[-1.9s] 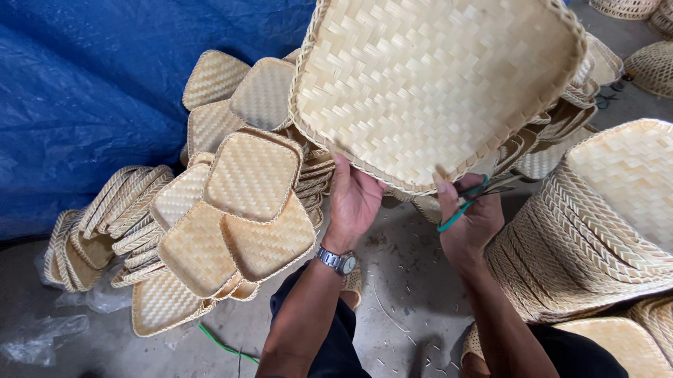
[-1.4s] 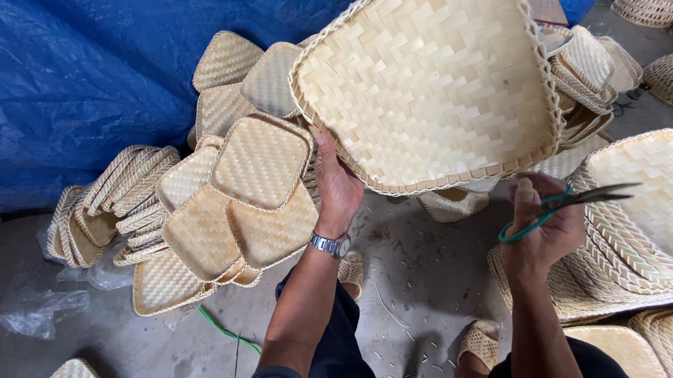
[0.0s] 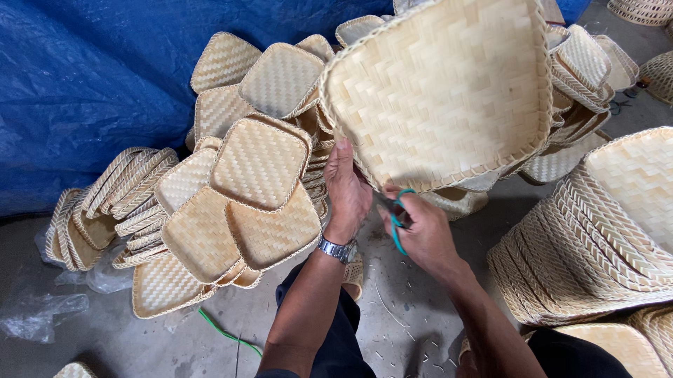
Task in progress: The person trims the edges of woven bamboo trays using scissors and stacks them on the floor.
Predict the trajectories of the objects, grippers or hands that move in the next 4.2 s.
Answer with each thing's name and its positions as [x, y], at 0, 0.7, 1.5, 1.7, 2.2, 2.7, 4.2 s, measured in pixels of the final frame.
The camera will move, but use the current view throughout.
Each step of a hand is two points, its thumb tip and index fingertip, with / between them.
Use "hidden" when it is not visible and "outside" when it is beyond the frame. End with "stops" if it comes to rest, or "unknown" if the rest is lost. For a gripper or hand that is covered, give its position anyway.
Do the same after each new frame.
large square woven bamboo tray: [436, 90] [432, 86] [426, 91] [424, 90] [449, 90] [459, 94] [402, 89]
teal-handled scissors: [393, 210] [405, 208] [409, 202] [408, 204] [395, 195] [400, 185] [532, 200]
left hand: [338, 143]/[353, 132] [333, 142]/[351, 129] [330, 140]/[344, 127] [329, 142]/[341, 128] [338, 147]/[355, 136] [341, 147]/[358, 134] [311, 136]/[324, 117]
right hand: [382, 219]/[391, 203] [395, 222]/[426, 223] [394, 221]/[430, 215] [387, 219]/[427, 220] [378, 194]/[387, 218] [388, 183]/[389, 213] [513, 195]/[495, 201]

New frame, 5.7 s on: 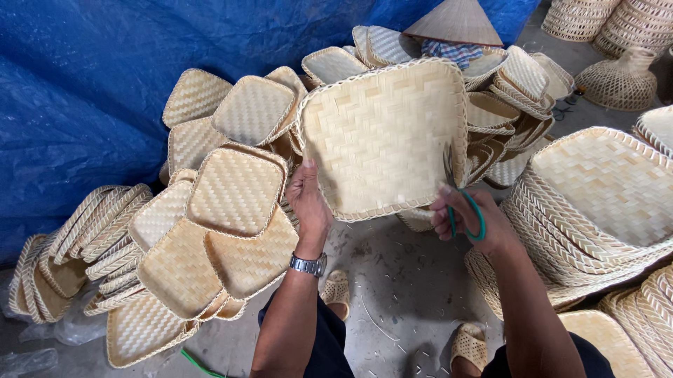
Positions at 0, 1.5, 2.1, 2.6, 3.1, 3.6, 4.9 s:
large square woven bamboo tray: [383, 140] [385, 136] [373, 130] [414, 151] [402, 174] [397, 209] [375, 228]
teal-handled scissors: [455, 193] [431, 172] [430, 190] [375, 161] [497, 147] [456, 186] [446, 209]
left hand: [309, 163]/[320, 166] [312, 168]/[324, 163] [304, 170]/[314, 165] [325, 173]/[340, 171] [334, 168]/[342, 167] [377, 179]/[368, 154] [388, 183]/[375, 157]
right hand: [445, 186]/[436, 210] [426, 164]/[410, 184] [439, 167]/[408, 193] [363, 166]/[369, 187] [472, 159]/[495, 148] [442, 192]/[465, 190] [430, 217]/[451, 215]

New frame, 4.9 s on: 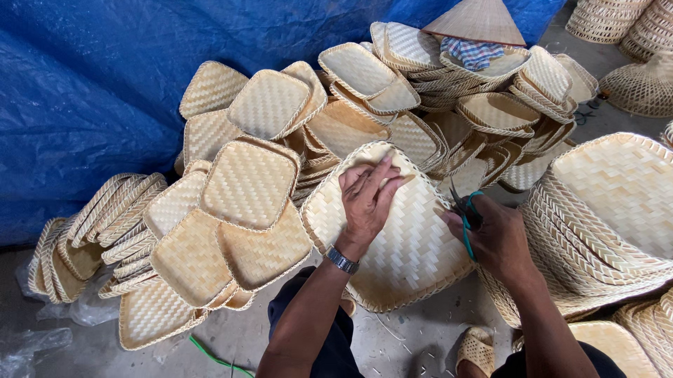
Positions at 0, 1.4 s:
large square woven bamboo tray: [389, 226] [414, 147]
teal-handled scissors: [463, 210] [515, 180]
left hand: [404, 181]/[393, 153] [296, 151]/[286, 149]
right hand: [446, 217]/[467, 216] [504, 167]/[508, 175]

